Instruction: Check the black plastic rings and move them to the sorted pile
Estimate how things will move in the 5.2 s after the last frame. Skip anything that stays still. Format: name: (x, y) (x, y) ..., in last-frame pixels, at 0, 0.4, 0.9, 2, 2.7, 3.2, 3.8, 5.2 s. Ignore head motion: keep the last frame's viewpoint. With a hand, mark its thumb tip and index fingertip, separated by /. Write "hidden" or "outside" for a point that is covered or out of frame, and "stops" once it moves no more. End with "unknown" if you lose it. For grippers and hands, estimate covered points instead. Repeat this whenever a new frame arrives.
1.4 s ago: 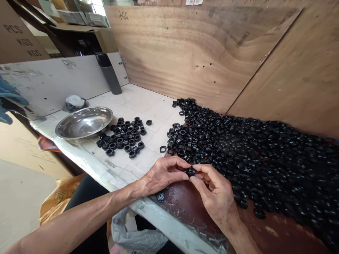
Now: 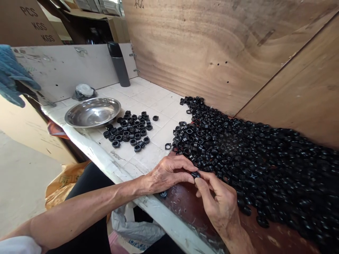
black plastic ring: (195, 175) (194, 174) (195, 172) (195, 174) (190, 187) (168, 183) stops
black plastic ring: hidden hidden hidden hidden hidden hidden (202, 172) (200, 165)
large heap of black plastic rings: (252, 161) (252, 161) (252, 161) (252, 161) (252, 161) (265, 161) (270, 165) (263, 155)
left hand: (195, 181)/(199, 171) (195, 177)/(198, 170) (196, 176)/(197, 170) (196, 176)/(195, 171) (190, 193)/(194, 191) (187, 182)/(194, 147) (202, 166)/(200, 136) (190, 164)/(191, 164)
right hand: (201, 179)/(196, 177) (198, 180)/(196, 175) (199, 178)/(196, 180) (198, 179)/(196, 174) (201, 174)/(201, 182) (212, 183)/(231, 167) (211, 156)/(220, 146) (202, 165)/(202, 165)

